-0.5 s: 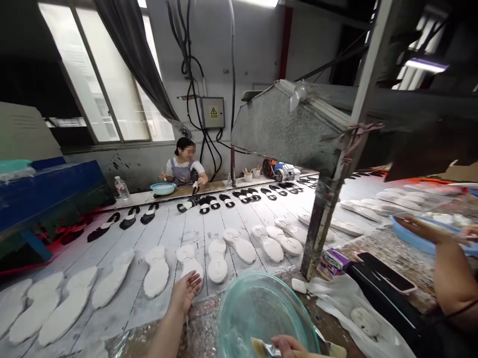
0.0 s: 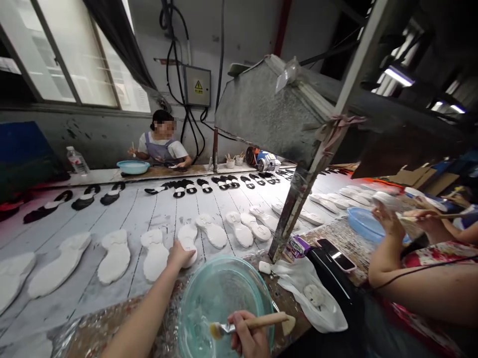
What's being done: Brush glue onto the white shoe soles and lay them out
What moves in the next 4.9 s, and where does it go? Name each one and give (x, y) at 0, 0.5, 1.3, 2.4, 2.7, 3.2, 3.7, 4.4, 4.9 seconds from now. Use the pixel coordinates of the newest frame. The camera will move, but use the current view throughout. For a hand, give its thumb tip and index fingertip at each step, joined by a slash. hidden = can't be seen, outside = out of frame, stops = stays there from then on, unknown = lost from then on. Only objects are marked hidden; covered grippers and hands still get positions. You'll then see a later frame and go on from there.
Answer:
wooden-handled glue brush: (252, 323) (239, 325) (216, 324) (224, 316) (220, 332) outside outside outside (227, 317)
white shoe sole: (187, 243) (146, 275) (136, 284) (165, 284) (161, 276) (141, 266) (141, 276) (160, 299) (133, 324)
left hand: (189, 241)/(184, 239) (137, 278)/(150, 267) (133, 280)/(152, 275) (149, 273)/(171, 274) (142, 268)/(163, 262) (116, 284)/(140, 267) (115, 282)/(145, 265) (151, 285)/(169, 289) (129, 310)/(154, 310)
right hand: (237, 313)/(227, 325) (222, 321)/(221, 326) (208, 328)/(211, 341) (204, 309)/(199, 308) (194, 328)/(190, 326) (153, 347)/(150, 336) outside (183, 331)/(178, 333) (214, 316)/(215, 337)

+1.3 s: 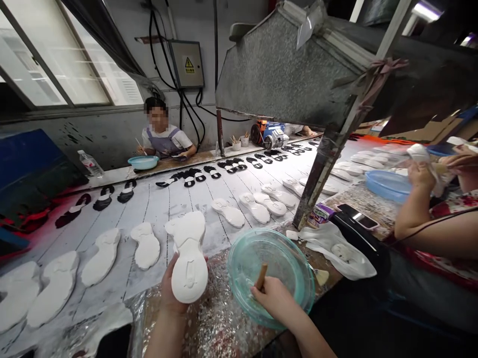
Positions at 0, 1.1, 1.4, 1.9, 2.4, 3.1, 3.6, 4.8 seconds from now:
wooden-handled glue brush: (259, 281) (274, 271) (275, 282) (251, 313) (239, 333) (271, 302) (270, 275) outside
white shoe sole: (188, 257) (215, 253) (211, 246) (197, 237) (195, 248) (213, 265) (194, 287) (197, 259)
left hand: (182, 255)/(196, 250) (195, 247)/(213, 247) (189, 244)/(206, 237) (176, 256)/(190, 242) (171, 256)/(191, 241) (199, 257)/(215, 259) (184, 278)/(205, 277) (184, 249)/(206, 246)
right hand: (253, 285)/(258, 294) (255, 268)/(251, 267) (253, 281)/(248, 280) (228, 295)/(223, 287) (217, 318)/(212, 308) (244, 284)/(239, 286) (258, 275)/(263, 290) (211, 334)/(203, 333)

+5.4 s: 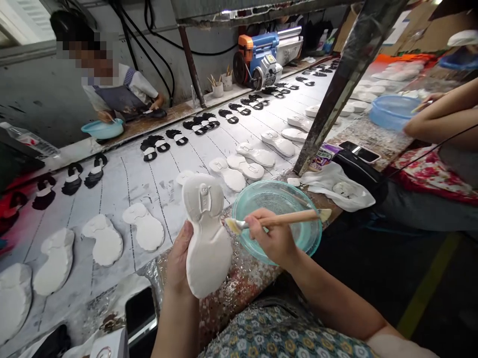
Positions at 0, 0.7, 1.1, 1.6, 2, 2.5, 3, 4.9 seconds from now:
wooden-handled glue brush: (273, 221) (248, 314) (265, 303) (274, 262) (280, 255) (283, 240) (275, 251) (259, 323)
white shoe sole: (205, 235) (197, 229) (195, 234) (198, 241) (204, 242) (208, 247) (220, 246) (182, 222)
left hand: (193, 221)/(208, 212) (183, 220)/(205, 211) (186, 220)/(208, 213) (201, 217)/(223, 224) (198, 220)/(228, 233) (199, 226)/(224, 232) (206, 226)/(218, 222) (175, 227)/(165, 208)
right hand: (247, 231)/(245, 241) (227, 298)/(211, 293) (237, 299)/(223, 291) (256, 273)/(245, 273) (264, 263)/(254, 259) (266, 248)/(256, 248) (259, 258)/(247, 251) (227, 316)/(221, 292)

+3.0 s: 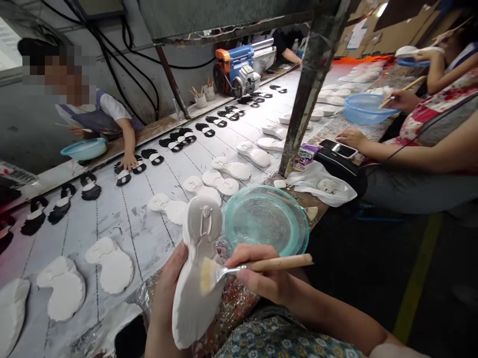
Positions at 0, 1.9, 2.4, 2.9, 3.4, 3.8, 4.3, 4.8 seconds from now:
wooden-handled glue brush: (257, 266) (238, 354) (228, 348) (258, 329) (277, 269) (295, 235) (286, 236) (279, 232)
white shoe sole: (199, 271) hidden (102, 280) hidden (90, 264) (94, 255) (114, 253) (114, 253)
white shoe sole: (221, 182) (221, 182) (221, 182) (221, 182) (221, 182) (221, 182) (199, 191) (205, 201)
left hand: (189, 247)/(202, 240) (152, 256)/(141, 236) (130, 259)/(106, 245) (124, 258)/(101, 246) unknown
right hand: (241, 276)/(229, 271) (206, 350)/(198, 324) (203, 342)/(194, 323) (217, 320)/(203, 314) (241, 270)/(237, 279) (269, 235)/(265, 236) (264, 234)/(263, 236) (262, 229)/(259, 234)

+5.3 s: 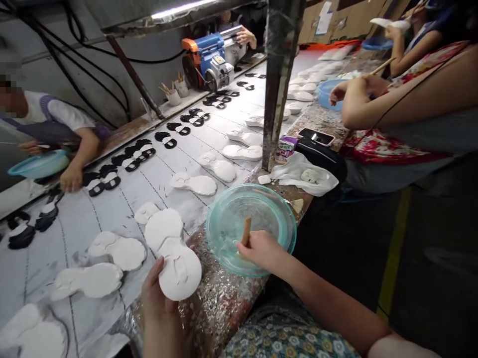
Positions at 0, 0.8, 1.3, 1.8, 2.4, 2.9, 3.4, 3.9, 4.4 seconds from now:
wooden-handled glue brush: (246, 237) (247, 260) (255, 278) outside (267, 274) (269, 217) (250, 234) (242, 353) (223, 334)
white shoe sole: (173, 254) (122, 305) hidden (75, 314) (125, 293) (59, 301) (125, 297) hidden hidden
left hand: (162, 257)/(175, 241) (162, 256)/(185, 245) (135, 269)/(165, 249) (120, 297)/(158, 259) (154, 264)/(181, 251) (123, 283)/(142, 257) (158, 271)/(180, 250) (143, 281)/(168, 250) (130, 271)/(156, 244)
right hand: (238, 244)/(245, 250) (221, 267)/(213, 270) (219, 283)/(211, 285) outside (225, 276)/(218, 286) (248, 222)/(250, 228) (239, 237)/(252, 250) (196, 325)/(179, 327) (192, 340)/(176, 340)

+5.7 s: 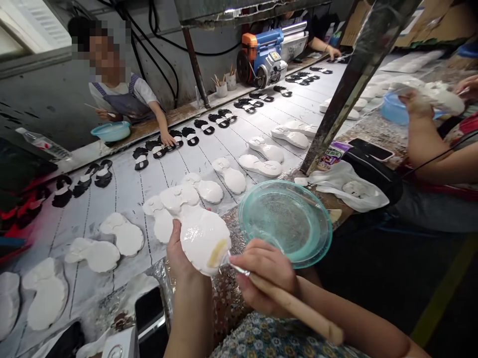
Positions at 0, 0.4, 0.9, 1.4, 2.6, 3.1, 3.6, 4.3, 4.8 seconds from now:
wooden-handled glue brush: (275, 292) (268, 316) (280, 264) (293, 257) (292, 259) (270, 323) (323, 315) (273, 323) (276, 314)
white shoe sole: (197, 228) (193, 232) (199, 240) (202, 250) (224, 240) hidden hidden (174, 236) (184, 242)
left hand: (178, 219)/(198, 207) (180, 220)/(198, 206) (193, 214)/(222, 215) (199, 215)/(230, 231) (214, 222)/(220, 209) unknown
right hand: (241, 279)/(228, 266) (240, 306)/(223, 294) (262, 280)/(251, 279) (278, 266)/(266, 263) (267, 267)/(254, 270) (261, 329)/(237, 308) (269, 288)/(251, 288) (256, 308)/(240, 299) (261, 300)/(245, 287)

